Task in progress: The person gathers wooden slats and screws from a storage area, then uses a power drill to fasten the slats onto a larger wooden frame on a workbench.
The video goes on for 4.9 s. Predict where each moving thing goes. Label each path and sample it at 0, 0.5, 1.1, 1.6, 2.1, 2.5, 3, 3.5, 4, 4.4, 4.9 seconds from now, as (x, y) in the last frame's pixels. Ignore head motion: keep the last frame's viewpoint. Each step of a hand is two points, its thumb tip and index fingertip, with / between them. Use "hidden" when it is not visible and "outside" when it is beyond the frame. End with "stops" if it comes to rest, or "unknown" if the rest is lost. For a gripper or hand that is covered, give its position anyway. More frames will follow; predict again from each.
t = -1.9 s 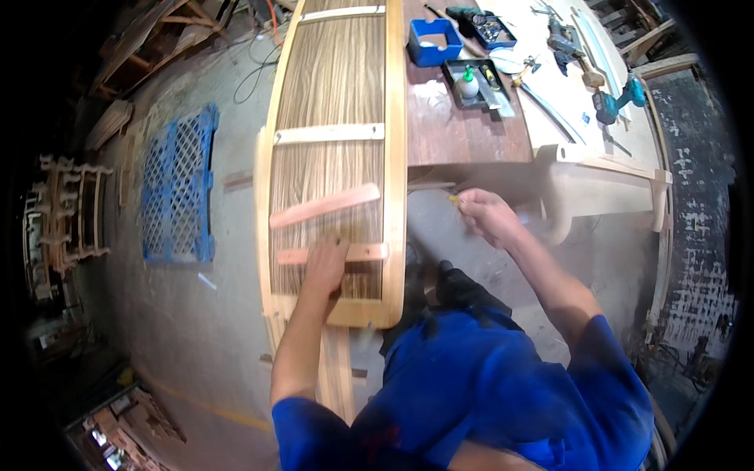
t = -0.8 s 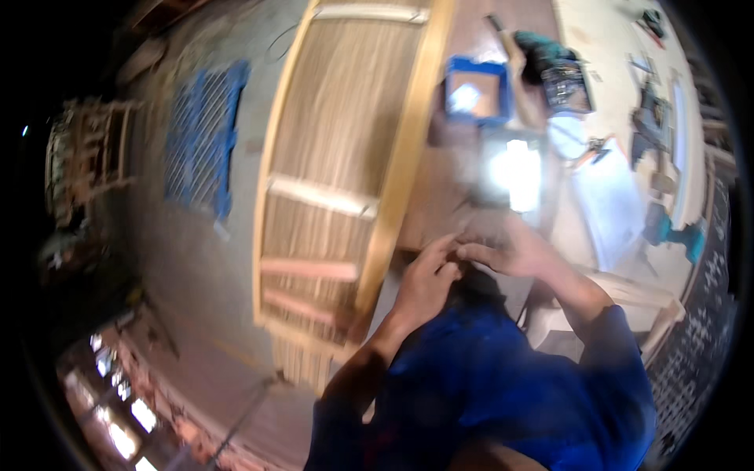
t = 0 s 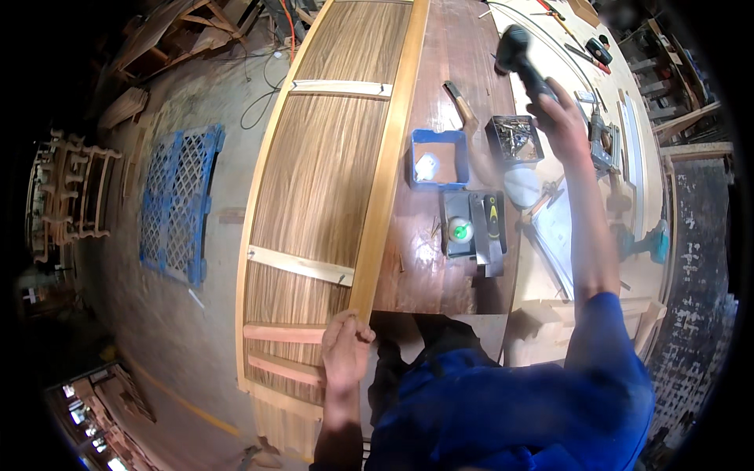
teal cordless drill: (525, 67) (420, 347) (378, 393) (390, 394) (308, 377) (285, 370) (279, 359) (289, 339) (282, 338) (276, 341) (268, 366)
pinkish wooden slat: (292, 371) (292, 371) (292, 371) (292, 371) (292, 371) (294, 366) (294, 353) (282, 361) stops
metal screw: hidden hidden (285, 401) (321, 389) (270, 359) (276, 355) (256, 370) hidden hidden hidden (255, 375)
left hand: (352, 320)/(357, 310) (302, 365)/(305, 353) (281, 405)/(288, 397) (313, 387)/(319, 389) (273, 356)/(280, 352) (279, 349)/(279, 349) (314, 352)/(280, 355) (298, 363)/(269, 361) (300, 362)/(272, 360) (299, 361)/(273, 360) (299, 363)/(269, 368)
right hand: (543, 97)/(547, 80) (406, 391)/(400, 353) (372, 428)/(361, 402) (390, 417)/(382, 412) (306, 402)/(297, 389) (277, 397)/(270, 381) (270, 384)/(264, 371) (292, 376)/(286, 362) (285, 375)/(281, 357) (280, 376)/(274, 361) (263, 392)/(249, 376)

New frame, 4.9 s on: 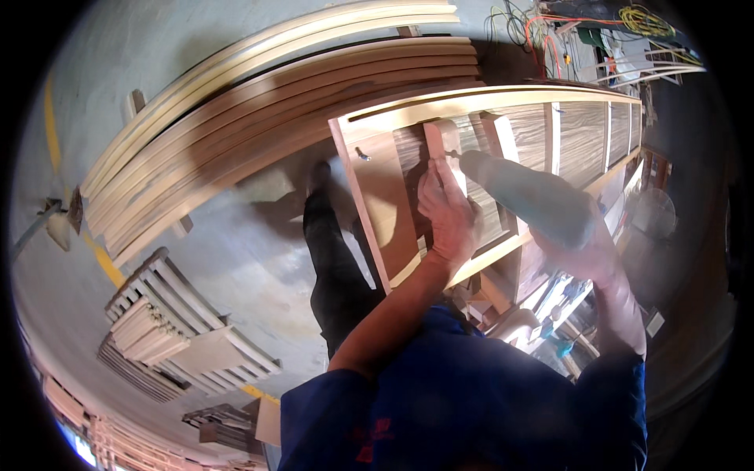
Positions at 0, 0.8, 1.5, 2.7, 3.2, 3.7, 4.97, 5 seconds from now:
teal cordless drill: (533, 197) (514, 191) (544, 307) (526, 324) (516, 330) (508, 311) (511, 300) (511, 300)
pinkish wooden slat: (450, 177) (440, 194) (444, 196) (444, 196) (444, 196) (444, 196) (439, 188) (439, 187)
metal screw: hidden hidden (510, 227) hidden (445, 248) (441, 242) (464, 255) (464, 255)
left hand: (468, 200)/(439, 161) (460, 201)/(432, 161) (518, 231)/(531, 232) (515, 254)/(517, 252) (462, 257)/(467, 254) (451, 248)/(458, 252) (454, 220)/(462, 223) (455, 220)/(462, 222)
right hand: (541, 228)/(533, 184) (535, 211)/(518, 162) (534, 320)/(539, 306) (514, 335)/(524, 312) (511, 343)/(520, 313) (510, 328)/(518, 289) (511, 323)/(514, 282) (511, 322)/(513, 282)

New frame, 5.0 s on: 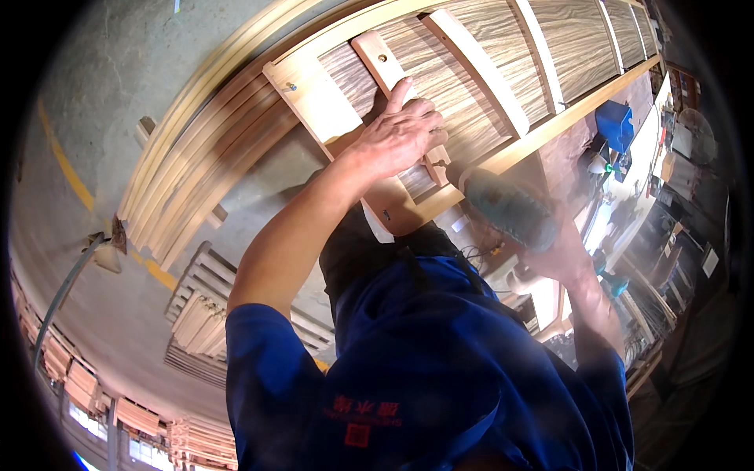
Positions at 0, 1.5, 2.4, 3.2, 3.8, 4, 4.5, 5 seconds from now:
teal cordless drill: (509, 208) (516, 127) (466, 56) (445, 44) (451, 63) (519, 124) (574, 229) (573, 262)
left hand: (433, 134)/(445, 137) (346, 94)/(280, 77) (342, 92)/(328, 80) (342, 90)/(331, 82) (339, 97)/(313, 88) (388, 124)/(383, 87) (401, 133)/(412, 117) (464, 86)/(477, 69)
right hand: (515, 237)/(508, 186) (522, 160)/(519, 137) (489, 82)/(474, 65) (481, 61)/(472, 46) (494, 87)/(474, 61) (533, 163)/(527, 128) (567, 255)/(572, 236) (567, 282)/(569, 271)

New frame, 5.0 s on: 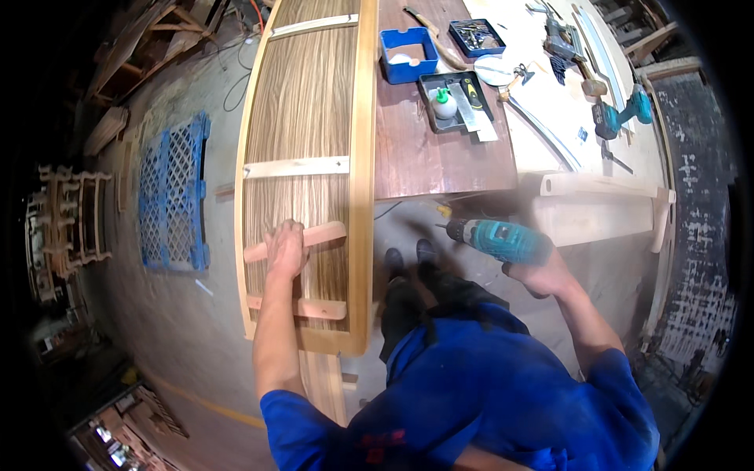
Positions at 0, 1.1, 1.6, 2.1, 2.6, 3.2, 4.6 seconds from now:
teal cordless drill: (501, 241) (516, 258) (506, 257) (544, 294) (599, 340) (642, 336) (691, 178)
pinkish wooden slat: (297, 240) (277, 245) (298, 238) (269, 232) (592, 182) (699, 260) (691, 125)
left hand: (310, 248)/(304, 229) (406, 126)/(407, 121) (299, 247)/(307, 252) (265, 219)/(277, 227) (586, 165)/(583, 160) (692, 234)/(688, 248) (680, 125)/(677, 127)
right hand: (513, 267)/(509, 251) (515, 285)/(516, 267) (511, 286)/(507, 270) (539, 322)/(548, 291) (593, 352)/(591, 343) (639, 342)/(639, 339) (693, 181)/(690, 181)

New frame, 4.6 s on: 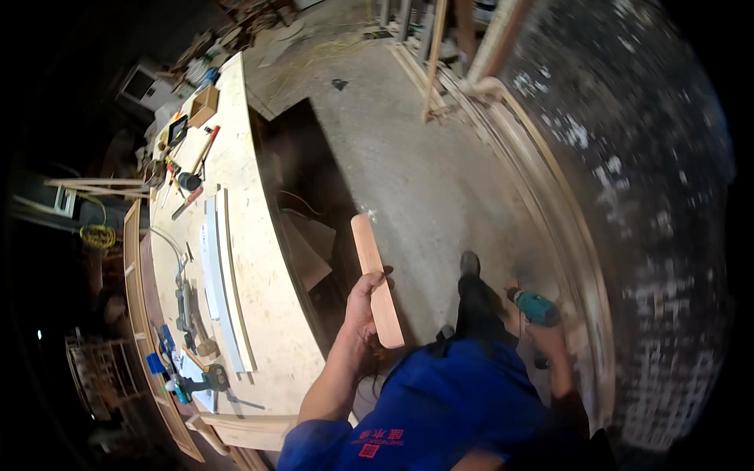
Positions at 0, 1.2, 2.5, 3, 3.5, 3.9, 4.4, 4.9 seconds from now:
teal cordless drill: (535, 309) (346, 15) (210, 47) (172, 88) (143, 142) (125, 171) (119, 198) (113, 223)
pinkish wooden slat: (377, 280) (275, 42) (200, 64) (163, 103) (137, 158) (131, 204) (143, 224) (136, 221)
left hand: (380, 276)/(392, 272) (284, 44)/(288, 49) (203, 63)/(206, 65) (167, 99)/(167, 103) (141, 154)/(141, 158) (134, 201)/(134, 206) (144, 221)/(143, 227) (136, 221)/(136, 223)
right hand: (529, 322)/(534, 313) (348, 17)/(349, 17) (213, 43)/(213, 45) (174, 83)/(174, 86) (144, 137)/(144, 141) (127, 166)/(125, 174) (120, 193)/(120, 195) (113, 217)/(115, 221)

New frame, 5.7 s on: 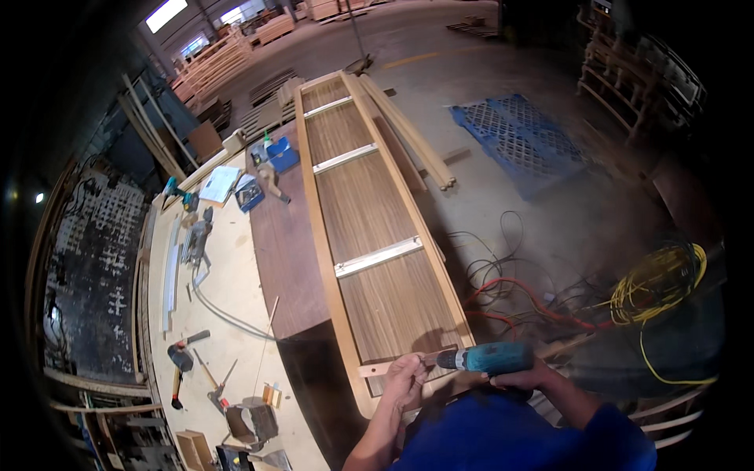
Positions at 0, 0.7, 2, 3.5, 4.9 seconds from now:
teal cordless drill: (489, 359) (497, 364) (491, 378) (480, 376) (504, 418)
left hand: (418, 358)/(427, 357) (422, 362)/(431, 364) (451, 350)/(461, 351) (431, 370)/(432, 366) (435, 382)/(440, 366)
right hand: (497, 383)/(489, 370) (501, 389)/(493, 376) (495, 389)/(490, 360) (484, 382)/(480, 358) (511, 420)/(509, 407)

